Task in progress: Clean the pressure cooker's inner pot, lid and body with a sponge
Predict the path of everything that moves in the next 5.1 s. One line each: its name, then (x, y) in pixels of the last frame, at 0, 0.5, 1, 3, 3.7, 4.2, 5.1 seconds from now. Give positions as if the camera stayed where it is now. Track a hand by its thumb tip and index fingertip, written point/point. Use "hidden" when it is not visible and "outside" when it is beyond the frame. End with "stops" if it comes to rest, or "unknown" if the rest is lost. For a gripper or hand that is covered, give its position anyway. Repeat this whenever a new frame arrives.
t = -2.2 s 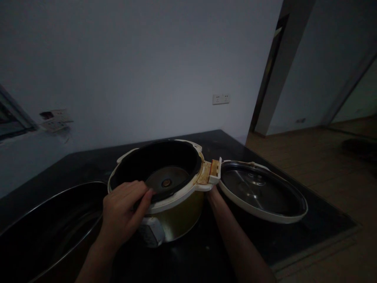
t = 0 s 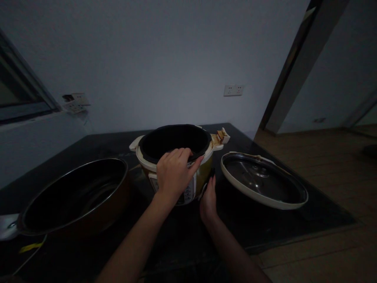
black cleaning cloth: (204, 186) (207, 162) (207, 151) hidden (202, 199) (205, 199) (216, 218)
left hand: (200, 156)/(191, 159) (203, 152)/(196, 156) (195, 150)/(194, 158) (159, 191)/(152, 173) (168, 207)/(157, 190) (182, 217)/(188, 209) (214, 217)/(206, 207)
right hand: (211, 177)/(214, 171) (199, 175)/(208, 160) (211, 155)/(213, 141) unknown

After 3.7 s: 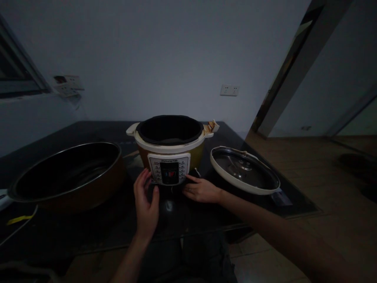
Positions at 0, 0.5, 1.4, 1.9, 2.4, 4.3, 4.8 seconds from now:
black cleaning cloth: (190, 185) (192, 184) (200, 199) (238, 207) (238, 208) hidden hidden
left hand: (158, 186)/(149, 171) (169, 195)/(175, 189) (198, 197)/(193, 190) (228, 217)/(237, 209) (242, 218)/(245, 207) (79, 204)/(88, 191) (11, 182)/outside
right hand: (188, 192)/(183, 193) (196, 187)/(187, 185) (214, 202)/(213, 190) (253, 200)/(253, 196) (250, 209)/(246, 199) (155, 203)/(145, 197) (118, 167)/(125, 153)

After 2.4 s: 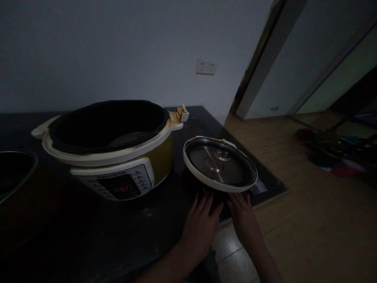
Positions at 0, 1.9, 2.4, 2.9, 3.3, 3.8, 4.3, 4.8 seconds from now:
inner pot: (21, 197) (21, 197) (21, 197) (17, 199) (12, 201) outside hidden (94, 52)
left hand: (220, 218)/(224, 203) outside outside unknown
right hand: (228, 203)/(225, 192) (99, 240)/(81, 235) (12, 202)/(37, 170) (13, 179)/(40, 160) (6, 179)/(31, 159) unknown

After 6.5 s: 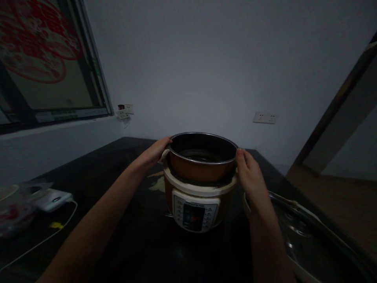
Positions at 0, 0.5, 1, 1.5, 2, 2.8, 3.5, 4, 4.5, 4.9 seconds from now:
pressure cooker lid: (306, 240) (306, 240) (306, 240) (306, 240) (306, 240) (306, 240) (306, 240) (306, 240) (332, 245) (331, 243)
left hand: (176, 144)/(182, 142) (177, 148)/(180, 150) (177, 152)/(181, 152) (177, 151)/(179, 150) (168, 150)/(170, 148) (168, 151)/(169, 151) (172, 165)/(183, 149) outside/(318, 274) (294, 262)/(308, 265) (296, 259)/(309, 260)
right hand: (237, 149)/(230, 150) (229, 157)/(227, 157) (227, 159)/(226, 163) (225, 161)/(231, 157) (218, 200)/(238, 184) unknown

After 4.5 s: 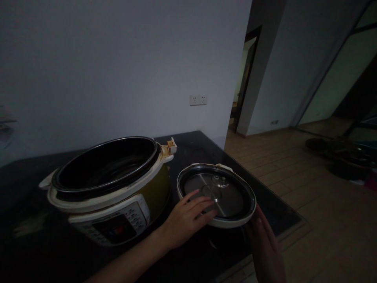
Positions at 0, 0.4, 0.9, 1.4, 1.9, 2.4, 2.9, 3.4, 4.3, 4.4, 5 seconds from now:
pressure cooker lid: (217, 195) (215, 193) (216, 188) (220, 179) (213, 152) (172, 157) (28, 109) (91, 140) (115, 154) (114, 155) (110, 164)
left hand: (207, 217)/(216, 213) (208, 214)/(216, 210) (210, 208)/(217, 195) (212, 189)/(215, 174) (191, 170)/(181, 144) (108, 179)/(109, 150) outside outside (38, 157)/(63, 147) (39, 157)/(64, 148) (43, 157)/(68, 151)
right hand: (256, 217)/(253, 205) (255, 216)/(251, 203) (245, 219)/(243, 205) (222, 202)/(223, 191) (211, 202)/(242, 177) (179, 207)/(187, 158) (9, 96)/(7, 40) (71, 105)/(81, 102) (102, 131)/(102, 125) (102, 132)/(102, 126) (94, 141)/(95, 135)

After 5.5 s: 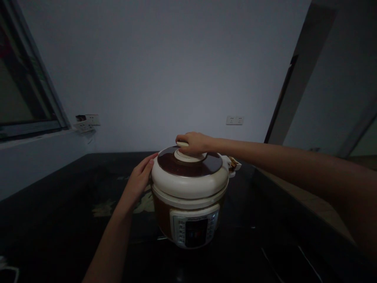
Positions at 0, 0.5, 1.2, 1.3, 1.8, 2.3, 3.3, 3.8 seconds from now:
left hand: (155, 158)/(158, 154) (157, 160)/(159, 156) (157, 160)/(159, 153) (157, 160)/(159, 154) (158, 160)/(160, 155) (158, 160)/(160, 155) (150, 160)/(153, 157) (150, 165)/(152, 162)
right hand: (180, 150)/(176, 145) (178, 153)/(176, 147) (173, 149)/(180, 146) (173, 149)/(181, 146) (174, 150)/(179, 147) (175, 154)/(176, 148) (193, 138)/(188, 129) unknown

